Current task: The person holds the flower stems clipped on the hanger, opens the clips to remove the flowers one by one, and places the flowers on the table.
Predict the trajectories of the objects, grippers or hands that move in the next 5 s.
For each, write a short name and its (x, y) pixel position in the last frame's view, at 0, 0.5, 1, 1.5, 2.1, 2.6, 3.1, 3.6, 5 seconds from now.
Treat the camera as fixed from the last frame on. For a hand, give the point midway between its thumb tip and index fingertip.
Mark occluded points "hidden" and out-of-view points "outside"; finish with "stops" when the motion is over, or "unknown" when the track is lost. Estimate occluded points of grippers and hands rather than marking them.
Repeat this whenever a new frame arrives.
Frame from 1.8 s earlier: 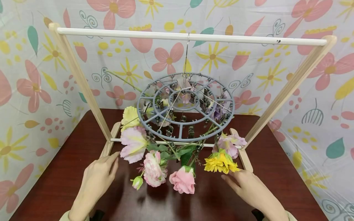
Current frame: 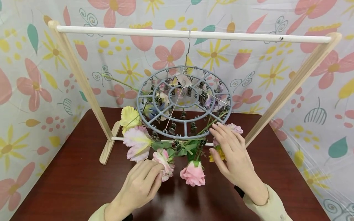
pink rose: (193, 174) (183, 183) hidden hidden hidden (150, 171) (149, 167) (147, 168) (115, 177)
left hand: (168, 170) (189, 177) (195, 163) (183, 158) (183, 158) (182, 158) (181, 157) (177, 160) (147, 172)
right hand: (217, 139) (217, 149) (209, 151) (203, 150) (190, 151) (188, 147) (187, 147) (189, 145) (196, 141)

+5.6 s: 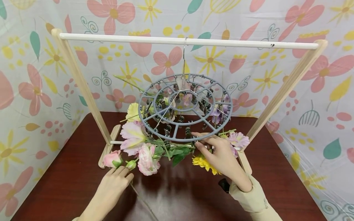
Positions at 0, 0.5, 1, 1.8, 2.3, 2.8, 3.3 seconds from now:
pink rose: (113, 160) (118, 154) (120, 156) (122, 157) (122, 156) stops
right hand: (201, 145) (206, 146) (217, 143) (236, 131) (235, 125) (241, 126) (230, 135)

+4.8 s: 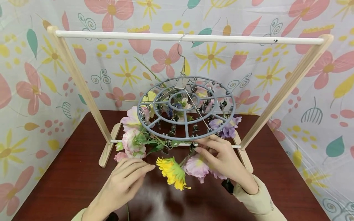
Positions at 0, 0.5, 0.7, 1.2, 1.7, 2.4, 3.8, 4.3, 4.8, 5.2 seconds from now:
yellow sunflower: (172, 173) (166, 173) (165, 178) (166, 183) (157, 172) (144, 156) (165, 184) (159, 183) (124, 164) (121, 167)
left hand: (155, 170) (168, 164) (176, 161) (181, 158) (180, 157) (174, 160) (176, 157) (172, 156) (162, 162) (152, 171)
right hand: (201, 148) (194, 149) (192, 150) (189, 149) (187, 149) (188, 149) (196, 142) (199, 142) (207, 141) (212, 139)

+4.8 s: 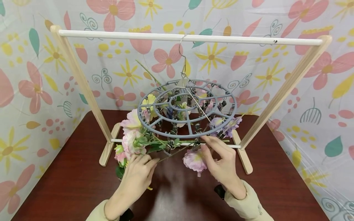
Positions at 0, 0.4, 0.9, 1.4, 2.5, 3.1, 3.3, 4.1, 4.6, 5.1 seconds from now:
yellow sunflower: (125, 163) (121, 165) (118, 169) (118, 167) (122, 158) (124, 157) (126, 157) stops
left hand: (163, 161) (153, 170) (143, 178) (142, 178) (137, 174) (136, 173) (136, 172) (139, 171) (144, 169) (162, 173)
right hand: (207, 140) (212, 138) (224, 136) (225, 136) (237, 119) (229, 128) (228, 130) (229, 138) (209, 142) (201, 144)

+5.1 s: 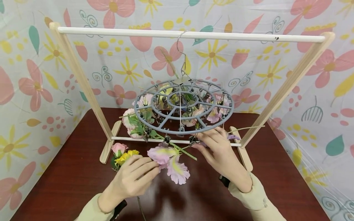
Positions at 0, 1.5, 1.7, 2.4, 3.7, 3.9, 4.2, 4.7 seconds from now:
pale pink-lilac iris: (167, 160) (150, 155) (150, 155) (150, 155) (149, 154) (148, 156) (143, 158) (135, 157)
left hand: (162, 171) (186, 150) (186, 150) (186, 150) (186, 151) (184, 152) (177, 156) (163, 163)
right hand: (201, 143) (196, 142) (196, 143) (197, 142) (200, 139) (200, 139) (201, 139) (210, 137)

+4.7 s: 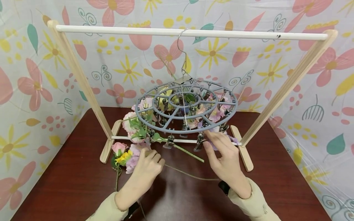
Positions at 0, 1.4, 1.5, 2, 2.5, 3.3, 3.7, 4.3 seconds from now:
round gray clip hanger: (186, 105) (186, 105) (185, 105) (184, 105) (187, 106) (180, 105) (185, 106) (178, 106)
pale pink-lilac iris: (136, 157) (138, 151) (139, 151) (153, 152) stops
left hand: (163, 162) (151, 168) (152, 169) (156, 170) (159, 174) (168, 178) (171, 182) (187, 184)
right hand: (210, 137) (227, 130) (228, 130) (227, 134) (246, 120) (245, 119) (236, 122) (222, 131)

